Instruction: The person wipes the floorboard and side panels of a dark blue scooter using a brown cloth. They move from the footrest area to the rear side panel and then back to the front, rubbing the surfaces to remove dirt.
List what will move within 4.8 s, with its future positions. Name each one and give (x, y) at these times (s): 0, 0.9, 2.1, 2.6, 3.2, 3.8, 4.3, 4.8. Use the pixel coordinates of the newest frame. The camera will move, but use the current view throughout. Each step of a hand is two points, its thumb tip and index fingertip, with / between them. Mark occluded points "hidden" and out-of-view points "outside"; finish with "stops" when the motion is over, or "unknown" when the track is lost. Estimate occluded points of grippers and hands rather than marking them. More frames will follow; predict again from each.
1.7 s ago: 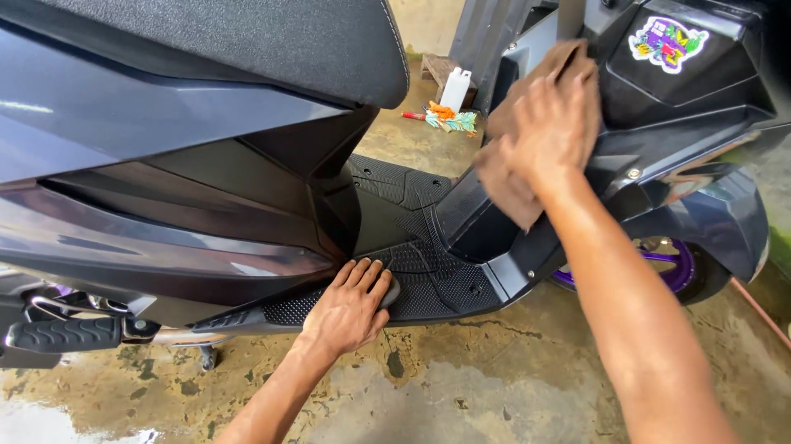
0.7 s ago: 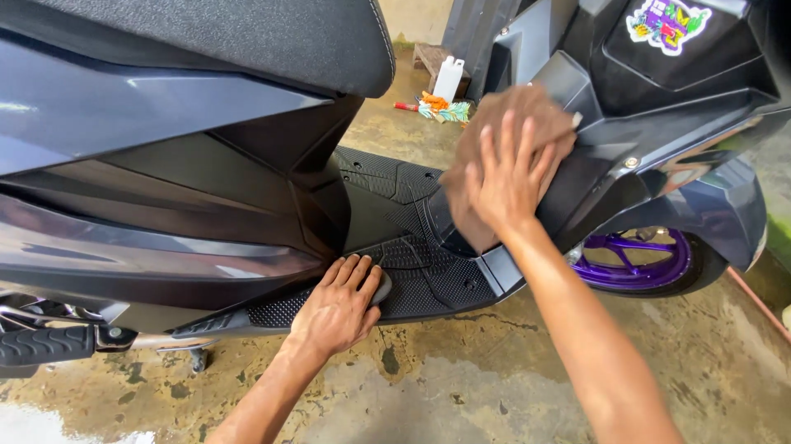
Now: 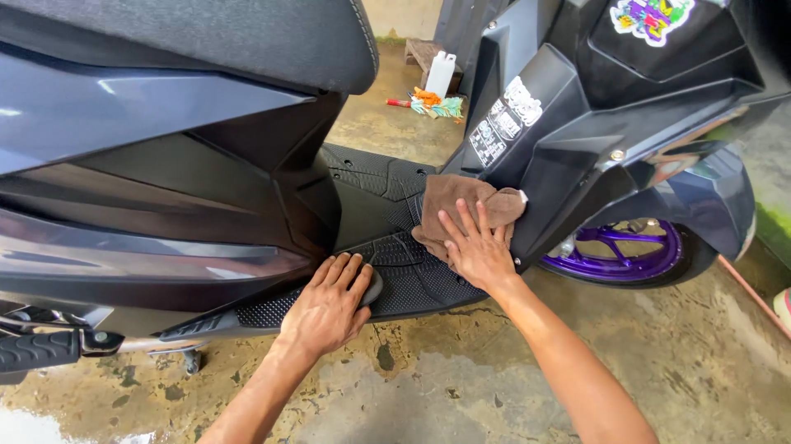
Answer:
brown cloth: (467, 212) (490, 260) (486, 261) (406, 246) (421, 245) (376, 174) (439, 270) (371, 274)
round dark grey sponge pad: (365, 284) (367, 282) (366, 285) (369, 287) (373, 289) (371, 280) (366, 295) (293, 337)
left hand: (370, 309)/(371, 269) (371, 309)/(371, 266) (375, 308)/(371, 265) (380, 306)/(381, 266) (390, 307)/(383, 271) (389, 295)/(379, 257) (373, 318)/(373, 271) (296, 362)/(299, 311)
right hand: (451, 247)/(441, 216) (457, 277)/(474, 271) (472, 289)/(473, 267) (388, 269)/(376, 237) (409, 269)/(392, 242) (346, 176)/(343, 155) (426, 298)/(409, 265) (348, 317)/(334, 282)

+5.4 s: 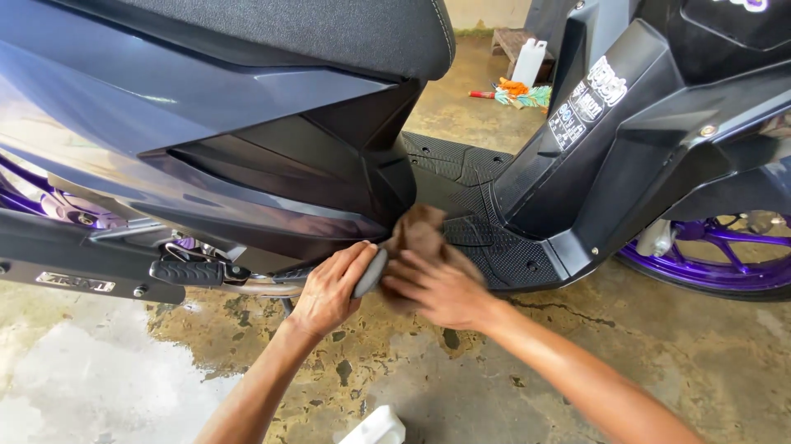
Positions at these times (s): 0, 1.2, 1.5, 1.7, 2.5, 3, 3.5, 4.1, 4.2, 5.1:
brown cloth: (424, 253) (470, 252) (459, 207) (460, 177) (530, 255) (419, 249) (497, 261) (488, 255) (476, 256) (263, 198)
round dark grey sponge pad: (367, 271) (410, 270) (413, 261) (415, 257) (414, 269) (375, 281) (396, 276) (229, 234) (281, 226) (125, 217)
left hand: (364, 283)/(374, 247) (411, 296)/(417, 250) (424, 286)/(418, 245) (424, 283)/(418, 240) (417, 291)/(421, 252) (377, 299)/(380, 262) (392, 285)/(408, 265) (253, 258)/(265, 228) (291, 258)/(308, 230) (174, 246)/(154, 211)
right hand: (407, 309)/(390, 288) (455, 268)/(442, 242) (436, 197)/(434, 179) (436, 165)/(441, 150) (516, 297)/(508, 260) (410, 287)/(389, 259) (483, 300)/(474, 260) (471, 293)/(471, 257) (457, 294)/(460, 258) (251, 269)/(206, 234)

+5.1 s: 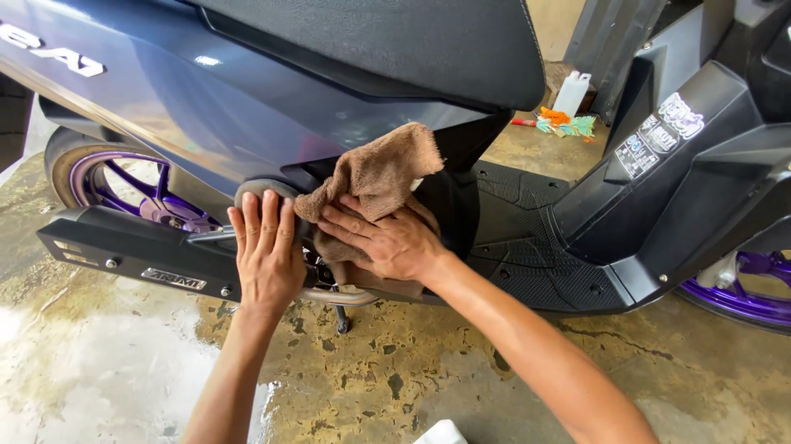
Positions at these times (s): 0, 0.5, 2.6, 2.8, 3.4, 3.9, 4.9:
brown cloth: (374, 197) (475, 241) (433, 239) (441, 222) (345, 121) (343, 127) (321, 134)
round dark grey sponge pad: (267, 203) (338, 217) (384, 115) (228, 82) (122, 135) outside (154, 39)
left hand: (298, 233)/(294, 200) (339, 242)/(360, 214) (374, 144)/(395, 103) (238, 121)/(242, 70) (156, 160)/(105, 117) (33, 64)/outside (166, 80)/(155, 24)
right hand: (355, 261)/(325, 225) (466, 270)/(444, 242) (412, 272)/(392, 243) (418, 237)/(431, 198) (289, 136)/(276, 76) (321, 152)/(298, 98) (291, 153)/(298, 93)

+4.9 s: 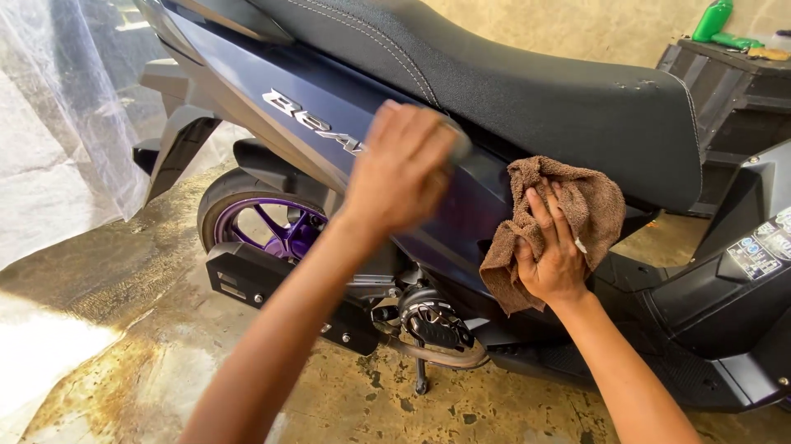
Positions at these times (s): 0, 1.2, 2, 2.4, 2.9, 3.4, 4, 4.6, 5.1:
brown cloth: (556, 228) (552, 224) (545, 219) (545, 215) (456, 240) (589, 326) (615, 351) (609, 359) (508, 309)
round dark grey sponge pad: (439, 139) (250, 94) (404, 151) (463, 277) (492, 325) (519, 369) outside outside outside
left hand: (432, 169)/(448, 130) (275, 113)/(234, 79) (433, 187)/(428, 144) (479, 309)/(497, 279) (531, 395)/(556, 372) (502, 379)/(520, 364) outside outside outside
right hand: (520, 240)/(534, 191) (518, 239)/(532, 192) (516, 230)/(531, 185) (507, 221)/(511, 181) (441, 261)/(404, 241) (564, 336)/(563, 339) (587, 366)/(584, 343) (592, 386)/(589, 350) (463, 352)/(456, 313)

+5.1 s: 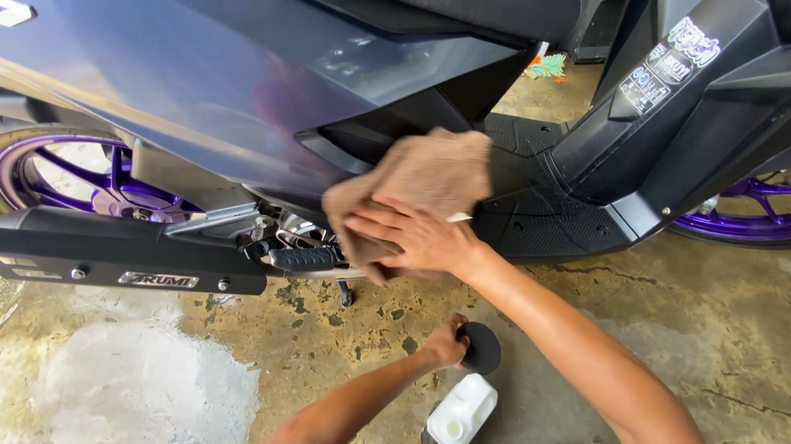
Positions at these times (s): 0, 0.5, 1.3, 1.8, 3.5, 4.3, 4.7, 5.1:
brown cloth: (410, 197) (493, 196) (391, 172) (259, 114) (443, 288) (529, 216) (472, 186) (400, 129)
round dark grey sponge pad: (477, 348) (435, 330) (435, 330) (435, 330) hidden (581, 196) (566, 217) (566, 217)
left hand: (463, 341)/(467, 325) (402, 280)/(411, 265) (389, 205)/(386, 185) (268, 109)/(188, 47) (437, 310)/(449, 303) (518, 244)/(530, 226) (476, 222)/(482, 192) (407, 164)/(377, 110)
right hand: (373, 255)/(352, 217) (465, 231)/(462, 188) (353, 218)/(368, 194) (398, 223)/(374, 194) (459, 292)/(448, 297) (577, 204)/(584, 192) (496, 206)/(499, 176) (403, 135)/(371, 115)

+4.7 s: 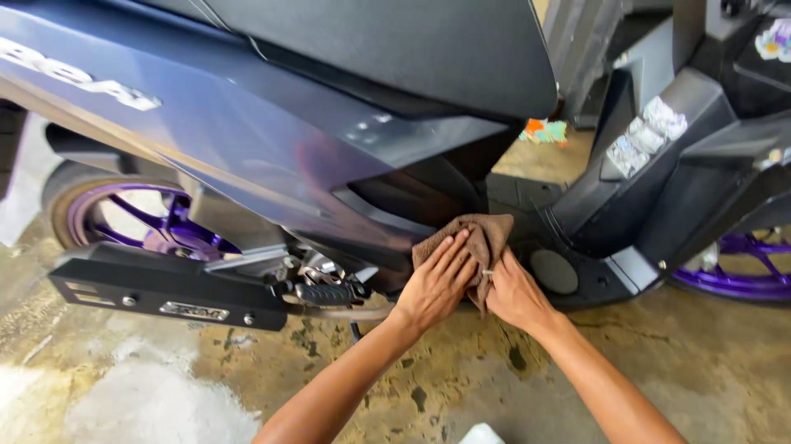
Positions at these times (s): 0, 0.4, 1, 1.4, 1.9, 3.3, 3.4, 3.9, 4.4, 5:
brown cloth: (467, 249) (397, 204) (388, 200) (390, 251) (373, 269) (384, 289) (373, 296) (384, 271) (315, 205) (389, 164)
left hand: (469, 282)/(475, 255) (402, 232)/(380, 189) (313, 179)/(344, 171) (347, 195)/(343, 141) (345, 192)/(364, 196) (241, 282)/(240, 263) (223, 266)/(238, 265) (274, 237)/(250, 267) (311, 209)/(308, 179) (354, 194)/(360, 141)
right hand: (490, 267)/(492, 240) (400, 208)/(373, 194) (452, 120)/(430, 107) (437, 118)/(405, 90) (393, 206)/(370, 173) (472, 248)/(459, 203) (470, 243)/(459, 231) (468, 181)/(482, 193) (317, 259)/(309, 210) (368, 194)/(373, 135)

